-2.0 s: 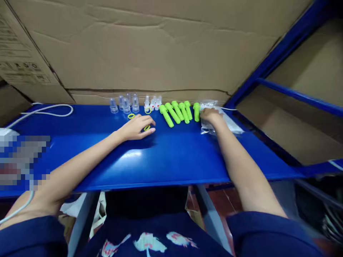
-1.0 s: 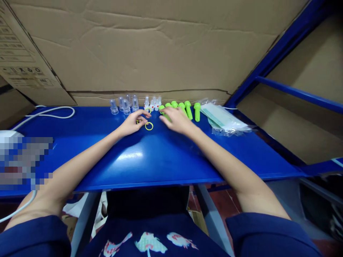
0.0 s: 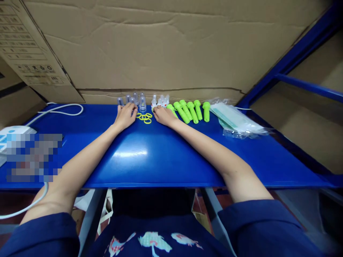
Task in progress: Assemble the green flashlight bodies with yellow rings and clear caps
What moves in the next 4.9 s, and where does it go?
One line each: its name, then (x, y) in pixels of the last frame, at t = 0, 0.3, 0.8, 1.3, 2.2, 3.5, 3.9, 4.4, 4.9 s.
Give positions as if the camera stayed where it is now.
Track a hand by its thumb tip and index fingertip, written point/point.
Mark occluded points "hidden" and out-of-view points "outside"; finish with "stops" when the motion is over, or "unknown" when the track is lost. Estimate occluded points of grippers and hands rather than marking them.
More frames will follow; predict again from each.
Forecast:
left hand: (137, 110)/(138, 111) (137, 112)/(138, 113) (140, 117)/(139, 118) (140, 112)/(140, 114) (139, 111)/(137, 109) (142, 117)/(141, 117) (142, 118)/(142, 116) (144, 119)/(143, 114) (144, 120)/(144, 112)
right hand: (155, 113)/(154, 112) (152, 112)/(151, 113) (152, 115)/(150, 115) (154, 109)/(153, 114) (155, 113)/(154, 113) (155, 112)/(153, 112) (152, 113)/(150, 113) (150, 114)/(150, 114) (147, 118)/(146, 118)

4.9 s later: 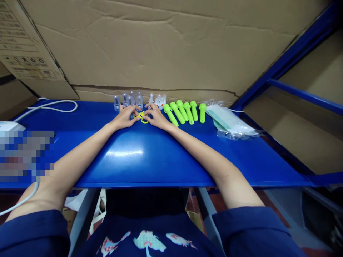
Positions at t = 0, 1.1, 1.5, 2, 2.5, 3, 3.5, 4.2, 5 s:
small stack of yellow rings: (143, 115) (146, 119) (146, 119) (145, 117) (142, 114) (142, 113) (141, 114) (141, 114) (136, 111)
left hand: (140, 118)/(141, 111) (141, 119)/(142, 112) (140, 119)/(142, 113) (140, 118)/(142, 113) (137, 115)/(139, 110) (135, 110)/(138, 109) (135, 116)/(134, 114) (136, 114)/(134, 115) (140, 115)/(140, 113)
right hand: (143, 117)/(143, 117) (143, 123)/(146, 122) (144, 123)/(145, 122) (144, 120)/(144, 120) (141, 117)/(141, 115) (144, 110)/(140, 105) (140, 117)/(140, 116) (139, 117)/(140, 117) (162, 102)/(162, 100)

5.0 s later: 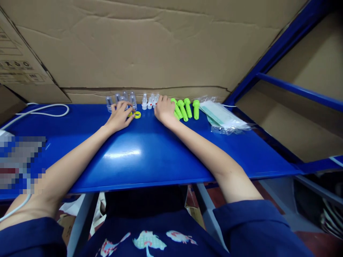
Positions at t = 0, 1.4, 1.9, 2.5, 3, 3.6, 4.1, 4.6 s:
green flashlight body: hidden (157, 119) (155, 122) (156, 121) (157, 119) (154, 121) (147, 122) (147, 122)
yellow ring: (130, 114) (152, 94) (148, 102) stops
left hand: (134, 115)/(135, 113) (154, 93)/(151, 98) (149, 102)/(146, 107) (150, 104)/(147, 106) (148, 101)/(148, 107) stops
right hand: (156, 102)/(156, 100) (146, 110)/(147, 104) (146, 110)/(146, 110) (148, 107)/(148, 110) (148, 108)/(149, 109) (147, 108)/(147, 102) (143, 110)/(144, 103) (144, 110)/(146, 104)

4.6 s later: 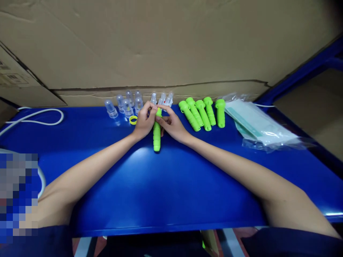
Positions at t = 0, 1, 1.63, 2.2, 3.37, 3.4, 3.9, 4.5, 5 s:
yellow ring: (159, 109) (160, 109) (160, 109) (160, 109) (154, 102) (154, 102) (149, 105) (152, 107) (155, 108)
left hand: (160, 104)/(156, 112) (160, 104)/(157, 112) (168, 103)/(161, 106) (160, 107)/(155, 110) (159, 103)/(157, 107) (159, 103)/(157, 107) (150, 108)/(151, 104) (150, 108)/(151, 105) (153, 112)/(153, 110)

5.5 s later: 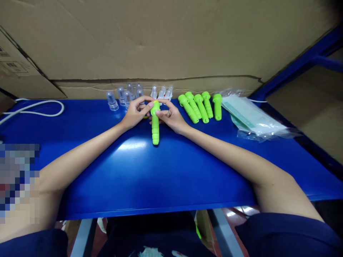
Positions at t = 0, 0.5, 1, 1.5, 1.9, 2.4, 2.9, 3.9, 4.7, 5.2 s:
green flashlight body: (155, 124) (152, 124) (152, 119) (149, 119) (150, 119) (148, 121) stops
left hand: (156, 104)/(155, 103) (159, 109)/(158, 105) (163, 119)/(162, 102) (158, 120)/(160, 100) (159, 120)/(160, 102) (156, 122)/(160, 104) (155, 121)/(158, 103) (153, 113)/(148, 105) (153, 111)/(147, 103) (153, 115)/(159, 102)
right hand: (155, 113)/(154, 102) (155, 113)/(161, 106) (155, 111)/(165, 104) (158, 109)/(162, 104) (158, 108)/(164, 105) (157, 113)/(164, 108) (158, 111)/(164, 109) (153, 123)/(149, 101) (152, 125)/(147, 103) (156, 120)/(154, 98)

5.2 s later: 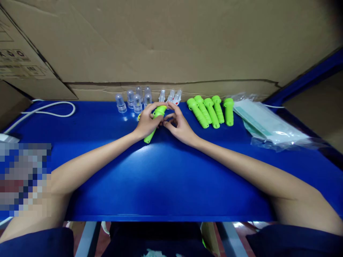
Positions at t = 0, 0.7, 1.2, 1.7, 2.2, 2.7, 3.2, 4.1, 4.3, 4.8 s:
left hand: (161, 119)/(168, 105) (160, 119)/(165, 105) (168, 117)/(163, 99) (169, 116)/(159, 105) (165, 116)/(156, 106) (166, 114)/(155, 110) (168, 110)/(158, 104) (170, 112)/(162, 108) (166, 108)/(158, 106) (167, 108)/(161, 105)
right hand: (164, 123)/(163, 101) (158, 131)/(160, 102) (160, 124)/(164, 100) (160, 125)/(164, 98) (159, 126)/(162, 99) (161, 124)/(164, 98) (163, 122)/(163, 102) (166, 119)/(169, 111) (164, 124)/(163, 121) (165, 121)/(168, 108)

